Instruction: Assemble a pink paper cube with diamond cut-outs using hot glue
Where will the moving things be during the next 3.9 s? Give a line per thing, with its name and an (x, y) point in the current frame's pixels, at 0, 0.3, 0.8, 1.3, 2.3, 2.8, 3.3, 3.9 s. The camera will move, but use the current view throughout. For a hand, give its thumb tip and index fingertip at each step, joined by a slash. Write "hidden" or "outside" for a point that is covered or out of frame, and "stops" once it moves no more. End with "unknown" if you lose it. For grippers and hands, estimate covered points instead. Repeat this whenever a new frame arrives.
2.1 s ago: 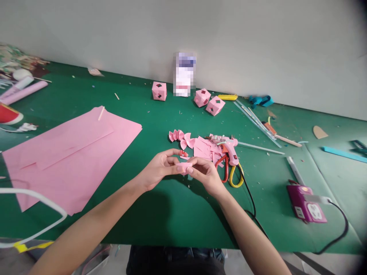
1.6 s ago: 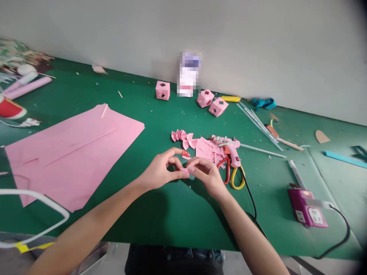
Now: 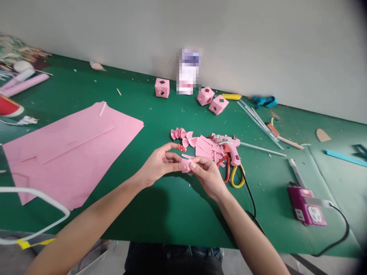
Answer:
left hand: (189, 167)/(183, 150) (189, 167)/(183, 152) (188, 168)/(182, 152) (184, 160)/(180, 150) (186, 162)/(182, 152) (187, 164)/(183, 151) (188, 165)/(184, 153) (191, 175)/(185, 155)
right hand: (189, 164)/(188, 166) (189, 164)/(189, 167) (189, 163)/(189, 168) (199, 155)/(189, 167) (188, 166)/(190, 168) (185, 171)/(186, 170) (186, 174)/(189, 173) (190, 169)/(189, 171)

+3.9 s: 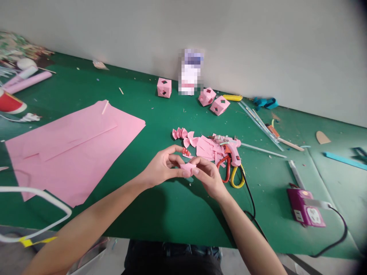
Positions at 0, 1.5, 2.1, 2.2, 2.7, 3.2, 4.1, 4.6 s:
small folded pink paper piece: (189, 170) (183, 162) (183, 162) (183, 162) (181, 156) (188, 142) (188, 146) (188, 146)
pink hot glue gun: (231, 147) (231, 147) (231, 147) (231, 147) (231, 144) (242, 141) (225, 145) (225, 146)
left hand: (192, 174)/(186, 155) (182, 159)/(181, 154) (182, 159)/(181, 154) (183, 159)/(181, 153) (181, 154)/(178, 149) (187, 139)/(186, 130) (186, 144)/(188, 133) (187, 144)/(188, 134)
right hand: (191, 169)/(191, 170) (185, 159)/(186, 163) (185, 160)/(185, 165) (192, 159)/(191, 162) (223, 149)/(233, 151) (228, 149)/(246, 150) (217, 155)/(227, 153) (217, 155)/(227, 153)

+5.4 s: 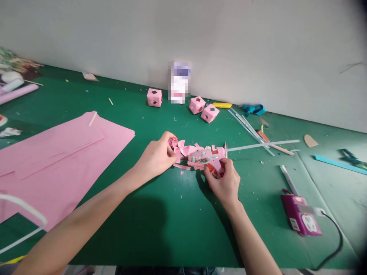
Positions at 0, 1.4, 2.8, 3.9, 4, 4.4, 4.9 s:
small folded pink paper piece: (177, 156) (179, 160) (179, 161) (180, 157) (182, 157) (191, 168) (191, 171)
pink hot glue gun: (213, 157) (215, 157) (215, 157) (222, 151) stops
left hand: (175, 155)/(177, 143) (176, 158)/(179, 144) (177, 158)/(180, 145) (178, 154)/(179, 139) (180, 155)/(182, 139) (188, 164)/(192, 147) (186, 168)/(193, 150)
right hand: (206, 165)/(217, 162) (208, 164)/(219, 162) (208, 164)/(219, 162) (219, 154)/(228, 154) (224, 154)/(227, 154) (196, 169)/(193, 172) (192, 172)/(191, 172)

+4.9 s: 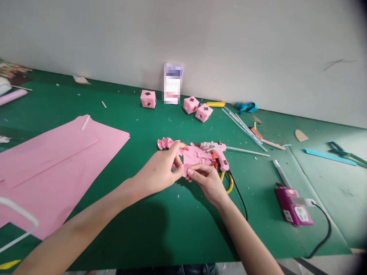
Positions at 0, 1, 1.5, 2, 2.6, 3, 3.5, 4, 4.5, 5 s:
right hand: (187, 171)/(186, 171) (189, 170)/(187, 176) (184, 174)/(192, 181) (185, 173)/(193, 181) (193, 164)/(186, 179) (182, 173)/(185, 179) (187, 166)/(184, 176) (193, 164)/(191, 174) (185, 170)/(187, 177) (185, 168)/(187, 176)

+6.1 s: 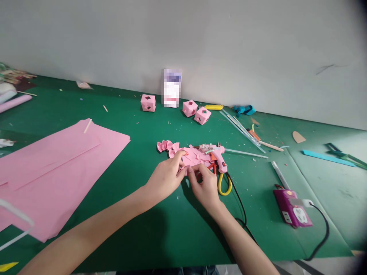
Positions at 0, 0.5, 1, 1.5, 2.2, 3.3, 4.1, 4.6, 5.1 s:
small folded pink paper piece: (186, 170) (180, 178) (176, 177) (177, 181) (177, 179) (173, 171) stops
pink hot glue gun: (216, 153) (216, 153) (216, 153) (216, 153) (216, 153) (222, 146) (205, 157) (202, 160) (202, 160)
left hand: (183, 167)/(186, 155) (180, 173)/(178, 166) (175, 174)/(174, 172) (176, 179)/(176, 175) (177, 176)/(176, 174) (176, 168)/(171, 165) (172, 169)/(169, 161) stops

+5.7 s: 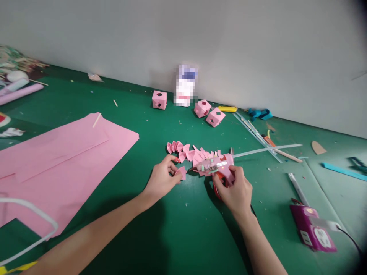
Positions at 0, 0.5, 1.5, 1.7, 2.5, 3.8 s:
pink hot glue gun: (218, 164) (213, 166) (213, 165) (213, 166) (214, 164) (229, 159)
right hand: (216, 172)/(226, 169) (211, 173)/(220, 169) (212, 174)/(221, 170) (211, 174)/(220, 170) (212, 172)/(221, 169) (192, 91)/(190, 79)

